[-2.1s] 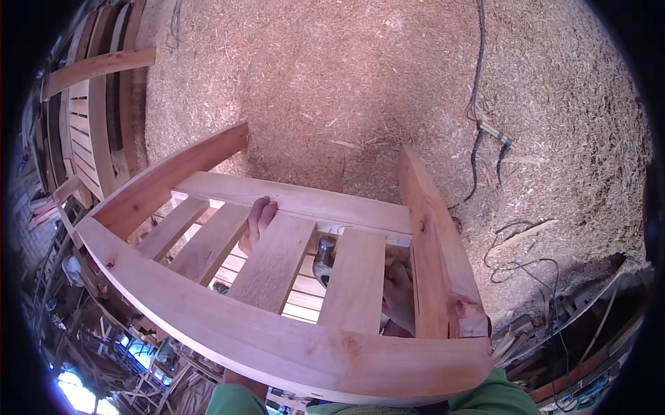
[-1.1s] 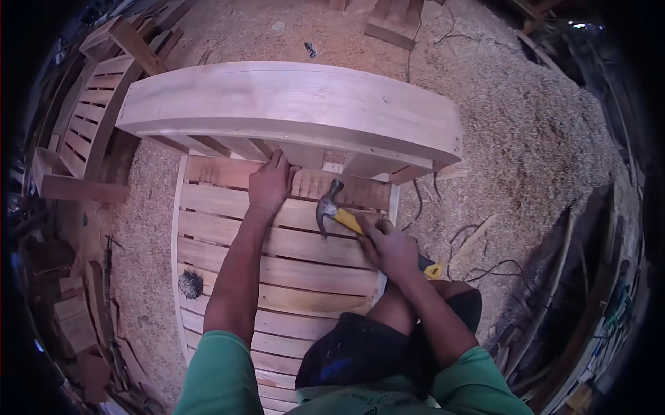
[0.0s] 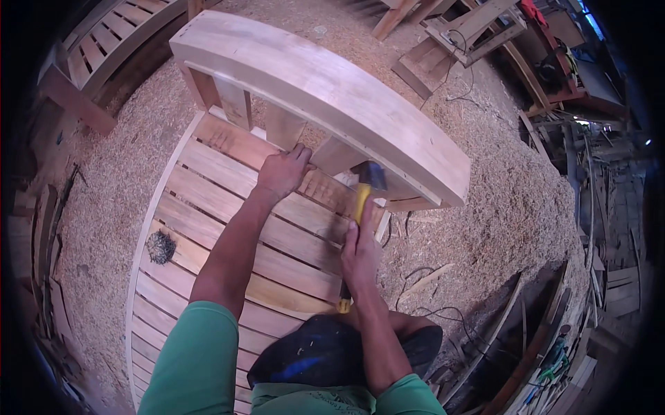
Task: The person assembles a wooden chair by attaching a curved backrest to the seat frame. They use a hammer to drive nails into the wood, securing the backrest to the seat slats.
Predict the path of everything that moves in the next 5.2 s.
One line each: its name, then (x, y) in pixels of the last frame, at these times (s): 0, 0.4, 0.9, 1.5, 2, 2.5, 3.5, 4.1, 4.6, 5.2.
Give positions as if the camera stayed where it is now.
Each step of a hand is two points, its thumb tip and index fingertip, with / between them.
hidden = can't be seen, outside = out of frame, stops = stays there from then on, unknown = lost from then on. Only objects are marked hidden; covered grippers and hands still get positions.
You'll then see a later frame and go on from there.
claw hammer with yellow and black handle: (359, 211) (356, 210) (360, 211) (348, 200) (357, 204) (359, 196) (355, 204) (354, 208) (335, 224) (323, 197)
small metal nail: hidden hidden hidden hidden hidden hidden (147, 249) (193, 205) (293, 156) (303, 154)
left hand: (313, 166)/(305, 156) (314, 166)/(305, 155) (313, 166)/(305, 156) (312, 167)/(305, 154) (237, 202)/(226, 185) (169, 238)/(165, 238) (144, 243)/(147, 243) (194, 214)/(194, 201) (294, 157)/(292, 154) (303, 156)/(300, 153)
right hand: (353, 225)/(373, 198) (349, 221)/(371, 196) (346, 221)/(365, 196) (343, 216)/(357, 193) (354, 210)/(366, 187) (356, 203)/(366, 181) (351, 209)/(362, 185) (350, 216)/(364, 190) (326, 247)/(347, 215) (317, 214)/(334, 181)

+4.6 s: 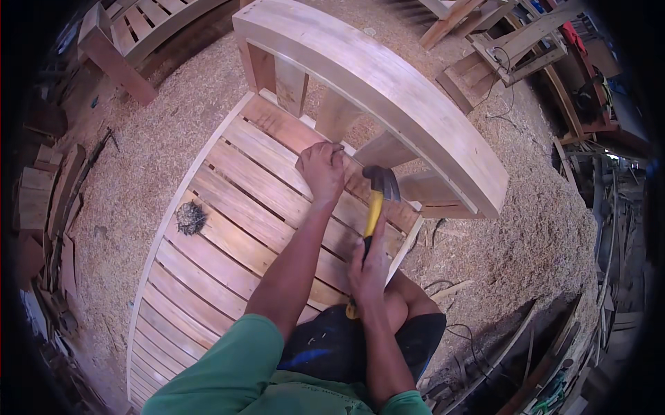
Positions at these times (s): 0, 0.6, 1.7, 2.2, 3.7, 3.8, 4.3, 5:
claw hammer with yellow and black handle: (372, 222) (365, 193) (357, 226) (345, 224) (352, 180) (355, 183) (352, 176) (353, 183)
left hand: (340, 151)/(338, 148) (348, 152)/(346, 148) (310, 139)/(314, 117) (311, 132)/(309, 123) (312, 129)/(313, 124) (310, 132)/(312, 123) (310, 127)/(309, 120) (311, 127)/(312, 122)
right hand: (360, 243)/(385, 215) (357, 209)/(379, 179) (361, 251)/(365, 219) (350, 251)/(352, 221) (342, 203)/(364, 175) (344, 205)/(368, 176) (348, 201)/(365, 172) (348, 198)/(367, 171)

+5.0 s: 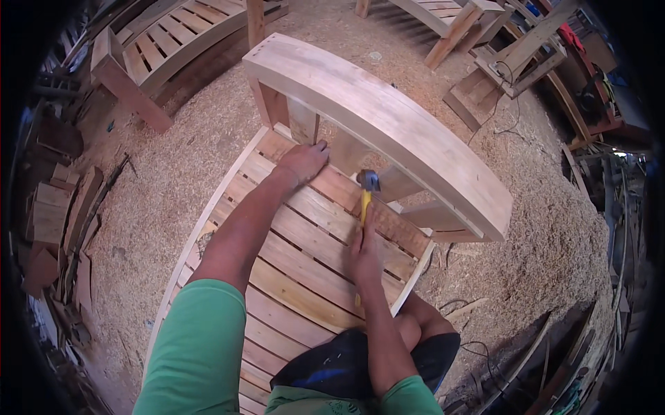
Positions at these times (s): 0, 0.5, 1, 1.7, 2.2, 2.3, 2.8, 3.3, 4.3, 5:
claw hammer with yellow and black handle: (364, 214) (364, 215) (373, 209) (370, 209) (367, 212) (368, 213) (370, 216) (353, 222) (350, 218) (353, 239)
small metal nail: hidden hidden hidden (202, 249) (188, 234) (194, 216) (216, 186) (322, 156) hidden hidden
left hand: (322, 160)/(323, 156) (321, 166)/(326, 151) (204, 246)/(197, 241) (200, 250)/(202, 249) (186, 235)/(186, 233) (190, 219)/(192, 217) (218, 190)/(219, 187) (321, 157)/(320, 154) (291, 154)/(288, 142) (285, 136)/(289, 127)
right hand: (359, 229)/(376, 203) (362, 226)/(377, 199) (371, 218)/(381, 192) (368, 224)/(376, 197) (366, 226)/(379, 197) (367, 226)/(379, 198) (364, 234)/(382, 206) (351, 241)/(364, 209) (350, 242)/(359, 209) (352, 263)/(360, 232)

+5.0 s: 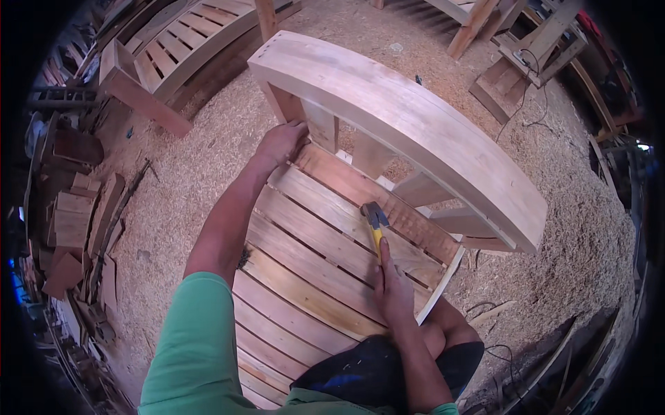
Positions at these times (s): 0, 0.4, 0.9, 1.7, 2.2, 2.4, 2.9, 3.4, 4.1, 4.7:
claw hammer with yellow and black handle: (379, 247) (371, 245) (354, 186) (351, 187) (352, 192) (359, 191) (356, 189) (375, 267) (372, 270) (370, 271)
small metal nail: hidden hidden hidden hidden hidden hidden hidden hidden (229, 219) (293, 134)
left hand: (305, 138)/(309, 127) (309, 138)/(309, 129) (311, 138)/(309, 132) (312, 136)/(310, 129) (312, 137)/(310, 131) (312, 137)/(310, 130) (314, 138)/(313, 130) (265, 214)/(255, 199) (226, 222)/(228, 215) (290, 135)/(291, 130)
right hand: (378, 272)/(387, 240) (370, 268)/(379, 233) (350, 212)/(362, 176) (349, 208)/(358, 175) (346, 214)/(362, 183) (349, 212)/(369, 181) (351, 214)/(366, 181) (374, 284)/(382, 253) (372, 286)/(380, 255) (367, 289)/(380, 251)

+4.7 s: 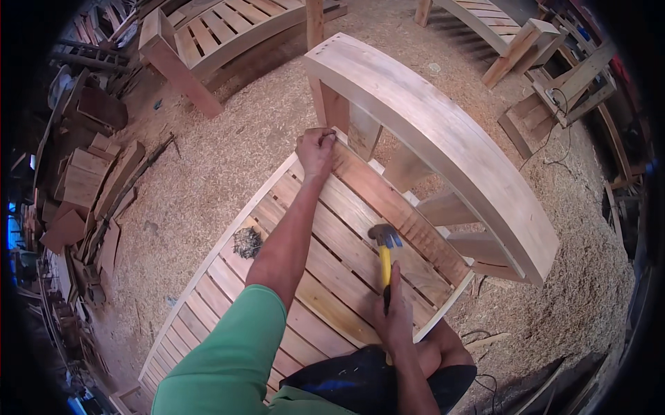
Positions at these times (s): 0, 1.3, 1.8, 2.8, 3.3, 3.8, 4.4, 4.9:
claw hammer with yellow and black handle: (387, 280) (376, 228) (392, 269) (358, 166) (358, 167) (373, 174) (361, 171) (349, 164)
left hand: (330, 134)/(331, 130) (339, 137)/(341, 127) (339, 139)/(340, 132) (343, 142)/(345, 133) (342, 144)/(344, 136) (335, 142)/(340, 130) (325, 149)/(322, 138) (323, 151)/(322, 137)
right hand: (380, 297)/(399, 262) (375, 252)/(387, 217) (387, 290)/(401, 257) (358, 189)/(363, 154) (357, 192)/(365, 154) (365, 209)/(383, 166) (352, 193)/(362, 161) (345, 187)/(356, 157)

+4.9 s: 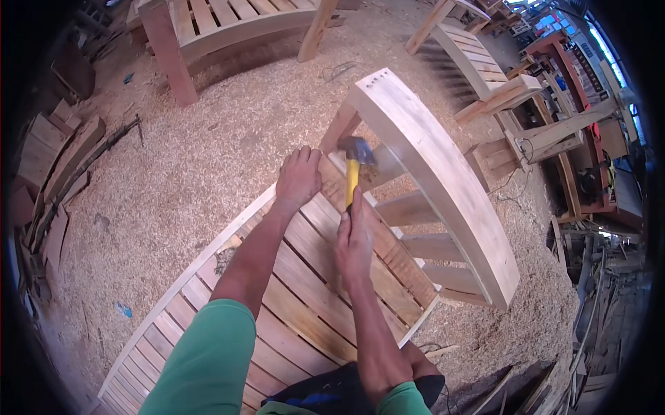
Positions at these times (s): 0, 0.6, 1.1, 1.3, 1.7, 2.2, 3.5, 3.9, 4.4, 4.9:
claw hammer with yellow and black handle: (351, 195) (400, 414) (434, 397) (450, 366) (469, 341) (473, 341) outside outside (423, 380) (420, 342)
small metal nail: hidden hidden hidden hidden hidden hidden (213, 245) (223, 242) (441, 292) (467, 283)
left hand: (315, 172)/(316, 158) (318, 176)/(316, 165) (462, 290)/(499, 269) (469, 275)/(508, 246) (473, 281)/(510, 252) (474, 277)/(510, 252) (210, 242)/(212, 241) (223, 244)/(223, 236) (443, 297)/(441, 289) (470, 286)/(467, 278)
right hand: (344, 217)/(359, 189) outside/(403, 411) (428, 402)/(436, 399) (442, 370)/(452, 364) (464, 342)/(471, 339) (468, 344)/(476, 339) outside outside (435, 369)/(429, 366) (437, 329)/(430, 327)

